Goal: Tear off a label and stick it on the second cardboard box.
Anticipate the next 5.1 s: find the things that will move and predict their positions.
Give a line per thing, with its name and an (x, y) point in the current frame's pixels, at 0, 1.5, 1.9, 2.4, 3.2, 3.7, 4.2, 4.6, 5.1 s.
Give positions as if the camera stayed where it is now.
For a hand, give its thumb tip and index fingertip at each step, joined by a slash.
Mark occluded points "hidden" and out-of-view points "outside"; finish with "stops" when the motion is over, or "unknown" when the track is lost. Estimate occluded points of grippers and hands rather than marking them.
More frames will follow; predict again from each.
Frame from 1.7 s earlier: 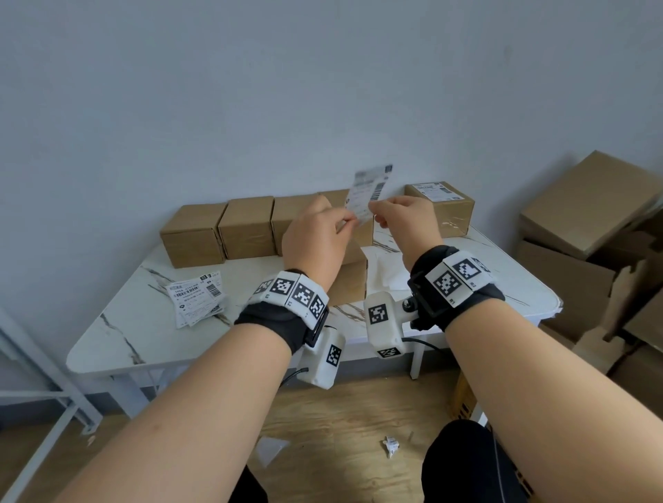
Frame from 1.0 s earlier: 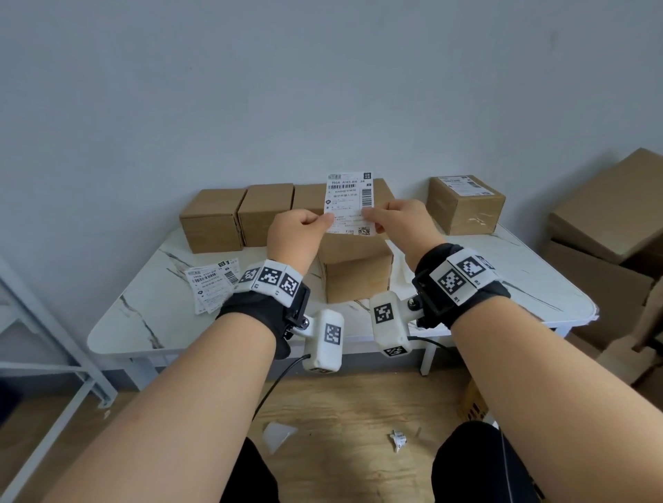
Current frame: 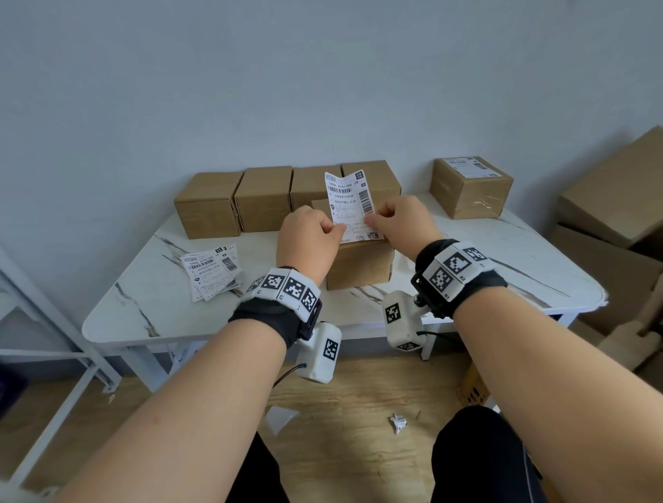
white printed shipping label: (352, 206) (350, 218) stops
left hand: (341, 223)/(329, 240) (345, 228)/(337, 227) (345, 228)/(338, 227) (338, 229)/(349, 217) (343, 213)/(344, 199) (344, 211)/(331, 204) (344, 221)/(333, 209) (350, 228)/(333, 208) (340, 216)/(333, 217)
right hand: (367, 212)/(374, 223) (360, 231)/(377, 216) (385, 232)/(373, 223) (372, 223)/(355, 222) (365, 203)/(348, 197) (371, 209)/(360, 200) (369, 225)/(370, 215) (377, 231)/(373, 212) (357, 212)/(354, 202)

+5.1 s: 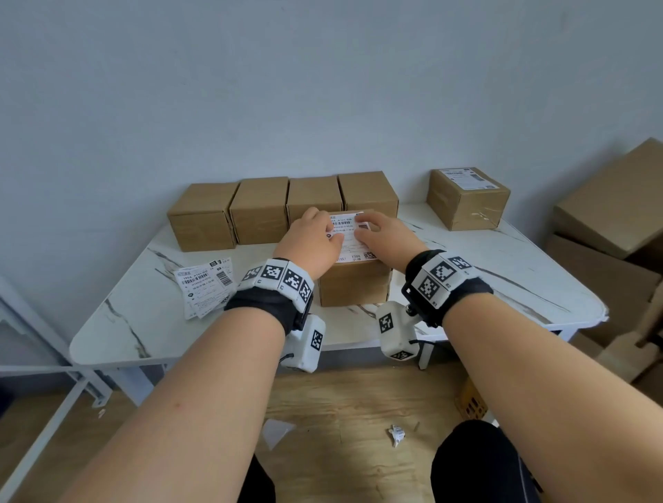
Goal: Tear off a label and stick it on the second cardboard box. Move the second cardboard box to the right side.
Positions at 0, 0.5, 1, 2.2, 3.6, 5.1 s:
small brown cardboard box: (353, 262) (352, 259) (367, 229) (436, 170) (425, 200) (425, 200)
small brown cardboard box: (369, 197) (369, 197) (369, 197) (369, 197) (369, 197) (339, 243)
white printed shipping label: (351, 235) (350, 236) (367, 211) (436, 155) (425, 183) (425, 183)
left hand: (338, 231)/(331, 231) (339, 230)/(330, 219) (354, 210)/(328, 208) (420, 162)/(411, 174) (372, 194)/(375, 198) (315, 230)/(305, 210)
right hand: (355, 227)/(352, 215) (358, 222)/(378, 208) (384, 204)/(397, 218) (448, 166)/(449, 165) (413, 186)/(407, 194) (360, 221)/(372, 231)

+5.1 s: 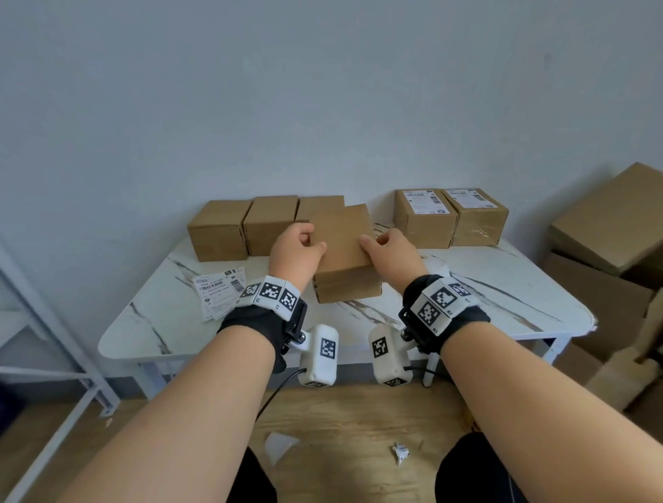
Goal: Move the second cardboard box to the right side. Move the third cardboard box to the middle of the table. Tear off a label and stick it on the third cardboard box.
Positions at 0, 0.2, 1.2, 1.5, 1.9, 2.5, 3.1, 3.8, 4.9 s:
small brown cardboard box: (344, 253) (339, 268) stops
white printed shipping label: (221, 291) (221, 291) (221, 291) (225, 294) (229, 291) (237, 233) (336, 234) (350, 247) (351, 248)
left hand: (322, 241)/(313, 223) (312, 256)/(313, 236) (198, 297)/(210, 278) (215, 309)/(213, 289) (219, 306)/(214, 288) (226, 252)/(224, 233) (322, 244)/(321, 231) (358, 261)/(363, 264) (372, 261)/(359, 269)
right hand: (363, 233)/(374, 243) (355, 249)/(368, 253) (254, 265)/(256, 259) (242, 288)/(250, 298) (250, 297)/(254, 294) (270, 245)/(262, 249) (356, 247)/(356, 260) (377, 270)/(377, 276) (378, 269)/(375, 270)

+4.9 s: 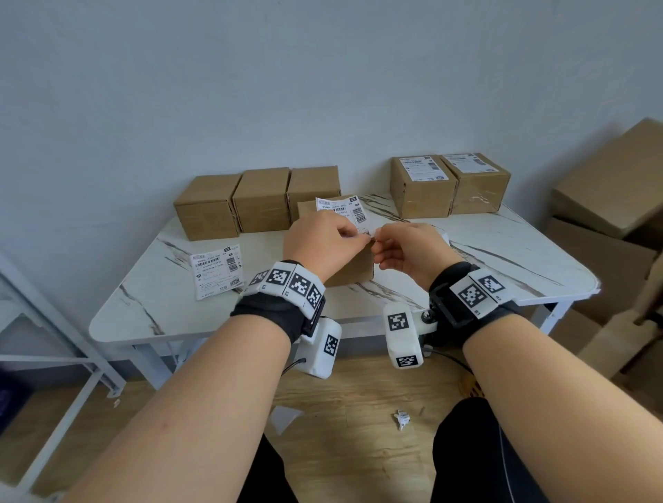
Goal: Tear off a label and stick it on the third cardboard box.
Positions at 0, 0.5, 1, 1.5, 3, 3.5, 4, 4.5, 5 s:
white printed shipping label: (345, 218) (344, 217) (344, 217) (343, 217) (341, 210) (341, 194) (337, 177) (336, 187) (368, 173)
white label backing paper: hidden hidden hidden hidden (346, 231) (372, 203) (422, 211) (405, 236) (405, 236)
left hand: (368, 230)/(354, 240) (368, 230)/(351, 242) (366, 227)/(353, 241) (360, 226)/(345, 253) (339, 219)/(346, 223) (303, 193)/(308, 196) (299, 180)/(303, 184) (312, 177)/(314, 181) (355, 188)/(350, 199)
right hand: (374, 239)/(371, 240) (374, 237)/(370, 240) (374, 237)/(368, 239) (371, 233)/(364, 234) (361, 228)/(370, 233) (394, 222)/(395, 224) (441, 239)/(435, 243) (430, 220)/(432, 219) (373, 172)/(373, 193)

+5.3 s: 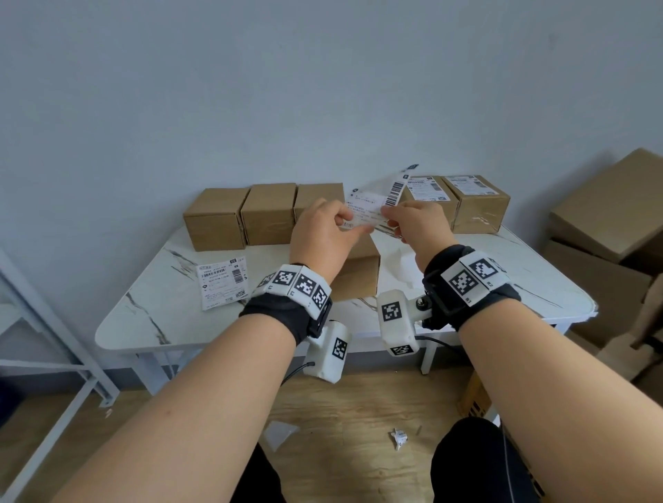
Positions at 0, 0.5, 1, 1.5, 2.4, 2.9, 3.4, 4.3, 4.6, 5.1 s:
white printed shipping label: (376, 201) (354, 205) (339, 217) (341, 226) (340, 232) (340, 231) (340, 231) (342, 236) stops
left hand: (372, 221)/(352, 216) (330, 213)/(328, 221) (327, 228)/(316, 248) (328, 234)/(322, 253) (330, 239)/(308, 231) (322, 236)/(325, 243) (341, 245)/(326, 238) (333, 240)/(342, 228) (332, 222)/(336, 222) (328, 224)/(329, 215)
right hand: (385, 208)/(382, 215) (362, 225)/(364, 226) (353, 234)/(365, 216) (352, 242)/(364, 219) (360, 243)/(362, 223) (347, 248)/(357, 232) (359, 247)/(361, 231) (356, 226)/(340, 225) (349, 218)/(335, 218) (352, 219)/(340, 209)

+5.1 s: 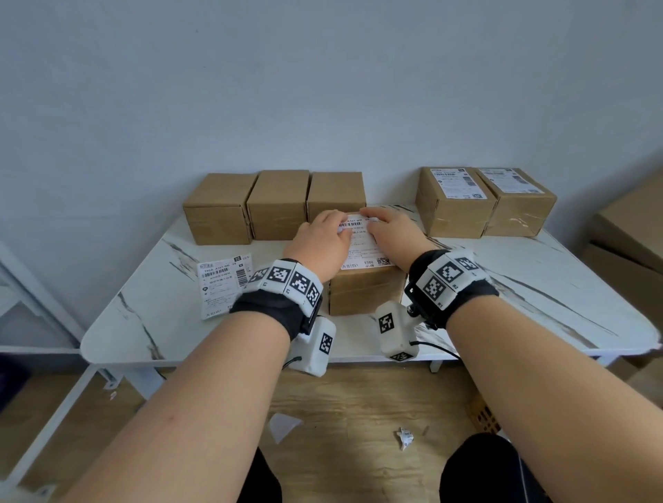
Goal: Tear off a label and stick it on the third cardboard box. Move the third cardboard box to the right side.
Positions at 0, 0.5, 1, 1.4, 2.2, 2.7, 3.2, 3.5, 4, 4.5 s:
small brown cardboard box: (366, 269) (366, 269) (362, 265) (362, 267) (394, 211) (414, 170) (404, 191) stops
small brown cardboard box: (336, 199) (336, 199) (336, 199) (336, 199) (336, 199) (336, 199) (336, 199) (336, 199) (336, 199) (342, 221)
white printed shipping label: (363, 242) (361, 241) (361, 241) (360, 243) (398, 197) (417, 153) (406, 176) (408, 180) (404, 176) (404, 176)
left hand: (347, 224)/(347, 212) (347, 222)/(335, 231) (346, 230)/(333, 212) (347, 240)/(327, 232) (383, 213)/(352, 204) (396, 167)/(384, 172) (393, 190)/(378, 192) (386, 189)/(381, 185) (332, 189)/(330, 179) (331, 200)/(326, 219)
right hand: (375, 219)/(360, 206) (380, 224)/(371, 216) (377, 251)/(378, 232) (378, 256)/(376, 227) (419, 218)/(423, 195) (418, 191)/(427, 171) (416, 206)/(426, 188) (424, 206)/(428, 186) (391, 189)/(382, 179) (365, 200)/(364, 213)

